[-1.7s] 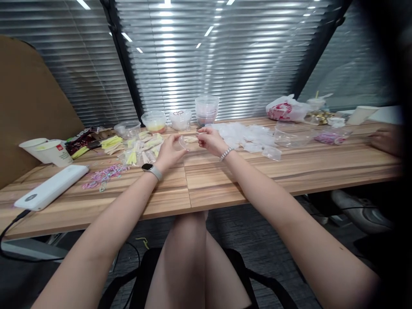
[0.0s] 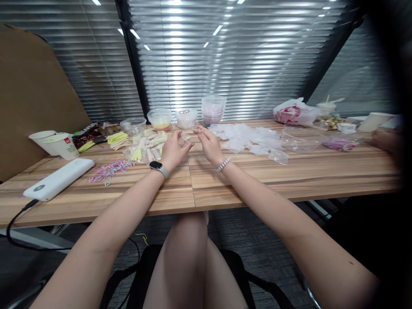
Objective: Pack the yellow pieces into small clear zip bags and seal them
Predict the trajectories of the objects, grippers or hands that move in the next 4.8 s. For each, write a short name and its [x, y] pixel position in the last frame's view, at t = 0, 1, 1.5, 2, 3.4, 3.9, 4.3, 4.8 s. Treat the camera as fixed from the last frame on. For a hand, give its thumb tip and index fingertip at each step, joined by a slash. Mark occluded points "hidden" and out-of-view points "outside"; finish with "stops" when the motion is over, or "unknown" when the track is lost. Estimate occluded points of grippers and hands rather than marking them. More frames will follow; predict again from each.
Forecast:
small clear zip bag: [187, 136] [178, 138] [135, 129] [134, 138] hidden hidden hidden hidden
small clear zip bag: hidden hidden hidden hidden [209, 138] [209, 138] [208, 136] [193, 143]
left hand: [193, 144]/[184, 131] [183, 139]/[177, 135] [137, 134]/[131, 130] [134, 136]/[132, 145] [191, 163]/[190, 158] [191, 163]/[190, 158] [191, 162]/[190, 157] [187, 144]/[182, 134]
right hand: [197, 131]/[192, 130] [191, 139]/[193, 126] [189, 145]/[191, 128] [187, 149]/[186, 137] [220, 147]/[227, 137] [216, 149]/[223, 137] [205, 143]/[210, 130] [193, 148]/[195, 132]

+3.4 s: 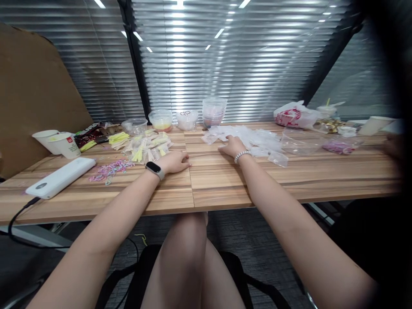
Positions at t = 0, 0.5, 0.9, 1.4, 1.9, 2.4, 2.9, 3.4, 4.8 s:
small clear zip bag: [210, 139] [210, 139] [208, 137] [194, 143] [191, 144] [190, 144] [190, 142] [190, 140] [189, 144]
left hand: [191, 163]/[190, 159] [191, 164]/[190, 159] [191, 162]/[190, 157] [187, 145]/[183, 135] [189, 145]/[187, 137] [191, 146]/[189, 137] [193, 148]/[192, 138] [193, 146]/[189, 136] [192, 140]/[193, 139]
right hand: [220, 149]/[227, 139] [216, 150]/[224, 138] [205, 144]/[211, 131] [194, 149]/[195, 133] [192, 147]/[194, 132] [193, 146]/[193, 133] [194, 147]/[191, 132] [191, 144]/[194, 129] [184, 158]/[191, 129]

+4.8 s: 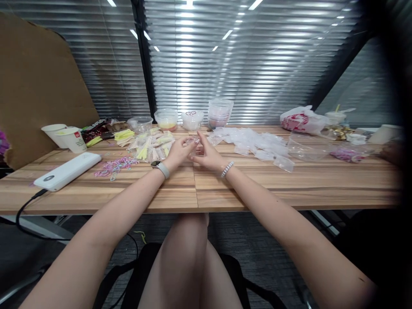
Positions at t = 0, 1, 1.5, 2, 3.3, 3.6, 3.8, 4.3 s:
small clear zip bag: [195, 144] [189, 144] [188, 144] [186, 140] [195, 145] [195, 147] [195, 146] [194, 149]
left hand: [199, 141]/[199, 139] [184, 130]/[186, 144] [181, 130]/[184, 140] unknown
right hand: [190, 158]/[197, 129] [194, 149]/[196, 152] [195, 150]/[198, 152] [193, 155]/[194, 139] [196, 142]/[190, 148] [197, 141]/[192, 152] [199, 139]/[193, 150] [198, 147]/[198, 153]

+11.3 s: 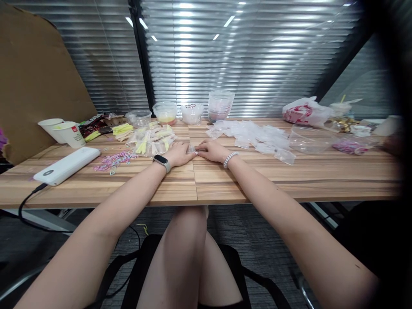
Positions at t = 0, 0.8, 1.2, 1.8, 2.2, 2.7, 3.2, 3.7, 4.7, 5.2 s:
small clear zip bag: [192, 149] [192, 148] [192, 148] [192, 148] [193, 146] [193, 143] stops
right hand: [197, 153]/[194, 150] [197, 152]/[193, 148] [197, 152]/[193, 151] [196, 152]/[195, 148] [198, 151]/[195, 142] [205, 144]/[200, 145] [203, 143]/[198, 144] [205, 145]/[199, 147] [202, 147]/[199, 146] [200, 148]/[198, 146]

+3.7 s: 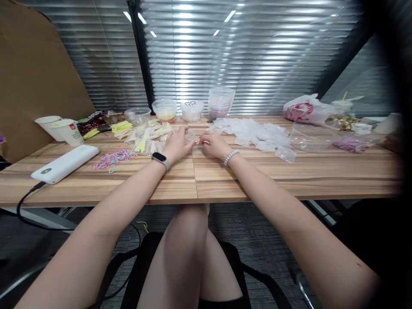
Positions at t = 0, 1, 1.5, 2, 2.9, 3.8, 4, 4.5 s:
left hand: [195, 141]/[190, 128] [193, 141]/[188, 134] [191, 140]/[189, 136] [192, 141]/[190, 135] [192, 142]/[190, 138] [192, 141]/[192, 133] [192, 141]/[194, 129] [198, 145]/[199, 130]
right hand: [205, 143]/[199, 145] [202, 145]/[199, 144] [200, 146]/[198, 144] [200, 146]/[198, 144] [200, 147]/[198, 144] [200, 147]/[198, 137] [200, 145]/[200, 127] [198, 147]/[198, 124]

